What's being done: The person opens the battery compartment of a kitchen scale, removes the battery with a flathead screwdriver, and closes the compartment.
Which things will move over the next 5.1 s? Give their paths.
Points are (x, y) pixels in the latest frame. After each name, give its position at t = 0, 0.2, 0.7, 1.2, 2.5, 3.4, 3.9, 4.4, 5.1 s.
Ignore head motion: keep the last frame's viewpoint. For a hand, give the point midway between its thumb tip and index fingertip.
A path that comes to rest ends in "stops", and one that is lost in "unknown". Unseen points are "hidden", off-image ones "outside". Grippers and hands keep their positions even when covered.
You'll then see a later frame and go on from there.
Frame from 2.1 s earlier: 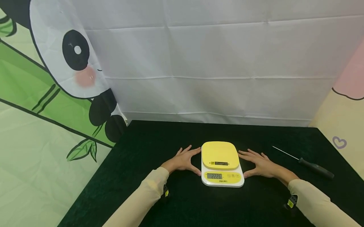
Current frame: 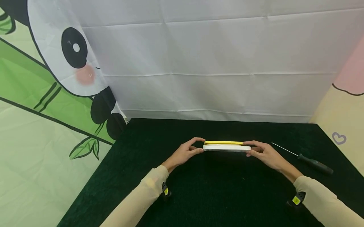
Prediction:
yellow and white kitchen scale: (226, 147) (226, 146) (226, 144) (226, 140) (224, 137) (226, 151) (226, 155) stops
white battery cover: hidden hidden (214, 149) (214, 146) (215, 143) (216, 154) (217, 156) stops
left hand: (199, 143) (199, 143) (200, 141) (200, 140) (200, 138) (203, 150) (203, 154) (203, 154) (202, 134)
right hand: (240, 147) (239, 147) (240, 144) (239, 145) (237, 143) (238, 155) (237, 159) (237, 159) (237, 165)

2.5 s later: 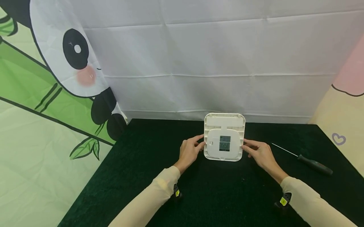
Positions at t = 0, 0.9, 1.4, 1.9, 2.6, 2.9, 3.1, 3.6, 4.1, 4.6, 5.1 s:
yellow and white kitchen scale: (224, 137) (226, 151) (226, 156) (225, 156) (225, 159) stops
white battery cover: (214, 144) (216, 154) (217, 157) (216, 157) (215, 159) (215, 159) (215, 159) (216, 161) (218, 162) stops
left hand: (200, 138) (202, 151) (203, 154) (203, 155) (201, 134) (207, 134) unknown
right hand: (237, 143) (238, 156) (237, 159) (237, 160) (236, 166) (232, 169) (232, 170) (235, 169) (239, 168) (243, 167) (242, 170)

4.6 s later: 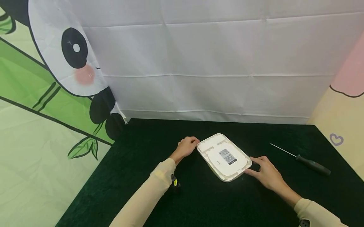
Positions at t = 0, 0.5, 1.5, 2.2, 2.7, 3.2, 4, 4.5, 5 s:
white battery cover: (220, 161) (220, 161) (222, 162) (227, 163) stops
left hand: (194, 141) (197, 138) (195, 143) (193, 148) (193, 151) (194, 150) (199, 155) stops
right hand: (242, 164) (241, 167) (238, 165) (240, 159) (241, 155) (241, 154) (225, 158) stops

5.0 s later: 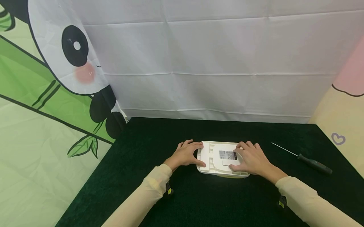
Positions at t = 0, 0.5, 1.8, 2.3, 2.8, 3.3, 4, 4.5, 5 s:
white battery cover: (229, 163) (229, 162) (228, 163) (237, 159) (261, 161) (275, 167) stops
right hand: (226, 159) (226, 158) (226, 168) (235, 164) (259, 165) (271, 170) (288, 156) (300, 162) (298, 162)

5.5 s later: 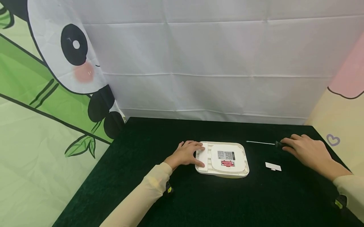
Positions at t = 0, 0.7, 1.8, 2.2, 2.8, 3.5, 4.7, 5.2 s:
black-handled screwdriver: (279, 145) (260, 150) (257, 148) (264, 157) (265, 163) (267, 160) (252, 150) (255, 150)
right hand: (277, 146) (259, 147) (257, 146) (261, 156) (263, 164) (266, 160) (254, 147) (256, 148)

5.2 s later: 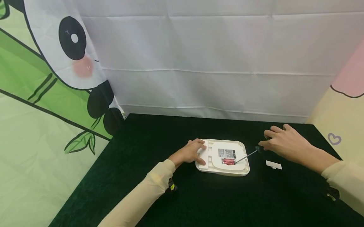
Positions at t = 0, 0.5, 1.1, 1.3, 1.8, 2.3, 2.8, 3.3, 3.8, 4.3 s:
black-handled screwdriver: (259, 149) (267, 158) (268, 162) (269, 162) (289, 151) (307, 155) (307, 158) (303, 157) stops
right hand: (257, 147) (263, 157) (265, 162) (266, 162) (285, 153) (305, 159) (306, 161) (292, 153) (246, 153) (229, 159)

